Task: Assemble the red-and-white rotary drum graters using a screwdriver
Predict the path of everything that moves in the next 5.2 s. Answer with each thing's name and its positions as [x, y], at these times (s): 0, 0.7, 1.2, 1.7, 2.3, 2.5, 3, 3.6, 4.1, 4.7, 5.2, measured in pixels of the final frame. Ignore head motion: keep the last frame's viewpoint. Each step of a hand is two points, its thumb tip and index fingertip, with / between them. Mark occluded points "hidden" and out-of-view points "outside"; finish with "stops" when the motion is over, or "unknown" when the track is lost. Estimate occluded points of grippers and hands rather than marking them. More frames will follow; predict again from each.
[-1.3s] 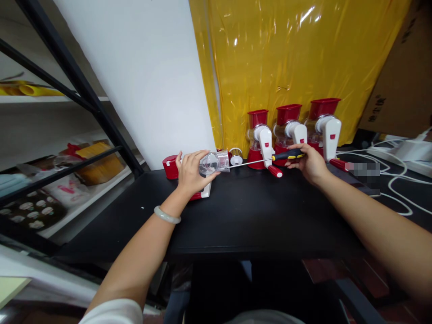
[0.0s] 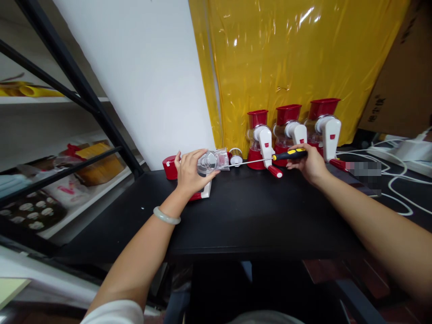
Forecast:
right hand: [301, 142]/[292, 149] [295, 146]/[291, 149] [297, 146]/[290, 149] [296, 145]/[291, 149] [296, 142]/[290, 151] [298, 144]/[292, 148] [301, 143]/[289, 150] [298, 146]/[288, 151] [290, 148]/[289, 152] [290, 152]/[288, 151] [291, 146]/[287, 155]

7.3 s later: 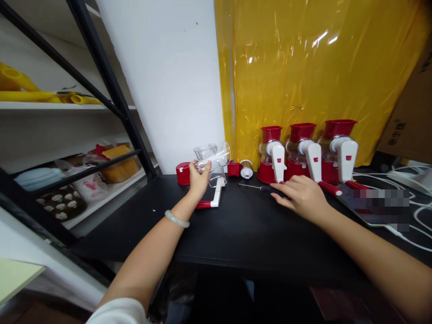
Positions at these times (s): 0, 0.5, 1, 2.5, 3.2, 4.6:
clear plastic grater housing: [212, 160] [213, 162] [217, 158] [246, 120] [252, 139] [239, 156]
black and yellow screwdriver: [263, 188] [259, 196] hidden [264, 200] stops
red grater base with white knob: [184, 174] [184, 174] [184, 174] [219, 166] [239, 195] [240, 200]
left hand: [210, 162]/[201, 161] [210, 162]/[202, 163] [216, 165]/[210, 163] [219, 172]/[215, 156] [239, 206]/[239, 181] [239, 186]/[228, 171]
right hand: [274, 195]/[272, 187] [267, 209]/[265, 203] [237, 188]/[238, 164] [266, 122]/[268, 118] [272, 125]/[268, 119] [242, 146]/[241, 123]

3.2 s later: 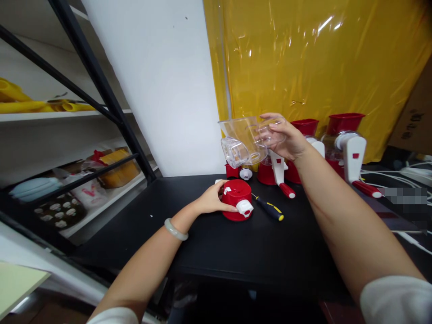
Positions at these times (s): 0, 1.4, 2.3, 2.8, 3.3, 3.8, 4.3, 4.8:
clear plastic grater housing: [247, 141] [233, 161] [238, 168] [237, 169] [236, 170] [239, 156] [211, 150] [194, 158]
left hand: [236, 212]/[236, 185] [236, 191]/[224, 175] [235, 200]/[233, 183] [229, 203]/[231, 187] [232, 206]/[234, 190] [231, 203]/[231, 181] [198, 168]/[211, 159] [205, 171]/[181, 156]
right hand: [267, 127]/[264, 119] [235, 152]/[233, 126] [230, 152]/[233, 131] [229, 152]/[233, 136] [229, 152]/[232, 138] [242, 132]/[245, 118] [232, 142]/[234, 126] [233, 196]/[235, 189]

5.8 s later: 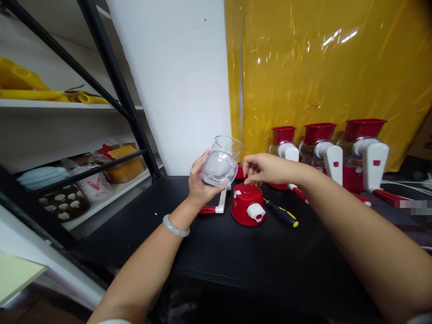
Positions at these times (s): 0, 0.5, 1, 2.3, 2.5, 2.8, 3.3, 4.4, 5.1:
clear plastic grater housing: [221, 163] [214, 160] [214, 160] [224, 173] [220, 169] [224, 170] [228, 175] [228, 178] [227, 178]
small metal screw: hidden [246, 156] [243, 151] [240, 146] [239, 147] [238, 147] [234, 154] stops
left hand: [229, 186]/[207, 157] [222, 176]/[227, 168] [223, 176]/[224, 164] [214, 166]/[214, 150] [220, 171]/[208, 146] [233, 186]/[213, 152] [235, 192]/[219, 159] [228, 184]/[217, 158] [226, 184]/[216, 159]
right hand: [244, 184]/[247, 177] [243, 156]/[248, 153] [244, 152]/[244, 150] [242, 146]/[240, 146] [242, 147]/[240, 146] [241, 149]/[239, 149] [238, 156]/[234, 158] [248, 159]/[231, 155] [250, 160]/[230, 156]

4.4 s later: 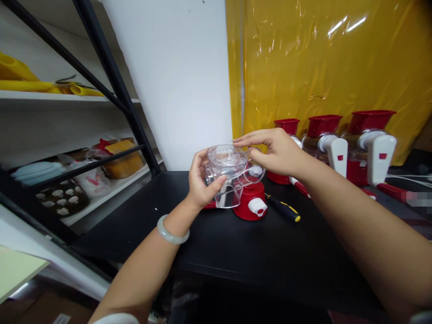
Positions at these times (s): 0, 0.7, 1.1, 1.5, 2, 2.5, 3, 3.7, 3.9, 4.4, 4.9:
clear plastic grater housing: [228, 172] [227, 172] [224, 176] [213, 170] [213, 172] [214, 172] [217, 174] [218, 175] [218, 175] [216, 180] [213, 184]
black and yellow screwdriver: [277, 203] [277, 203] [277, 203] [274, 202] [278, 179] [303, 149] [302, 159] [299, 158] [296, 160] [290, 164] [277, 159]
left hand: [228, 178]/[217, 152] [227, 178]/[216, 152] [210, 160]/[215, 153] [211, 169]/[205, 151] [214, 180]/[208, 156] [216, 185]/[212, 158] [218, 188]/[217, 160] [218, 189]/[220, 161] [218, 189]/[220, 161] [218, 193]/[221, 164] [215, 191]/[217, 165]
right hand: [249, 152]/[231, 148] [251, 153]/[230, 149] [267, 134]/[248, 130] [278, 203]/[288, 200] [291, 181]/[292, 181] [337, 139]/[334, 144] [335, 151]/[330, 154] [326, 160]/[337, 146] [321, 160]/[330, 146] [323, 148]/[318, 148] [304, 141]/[304, 142]

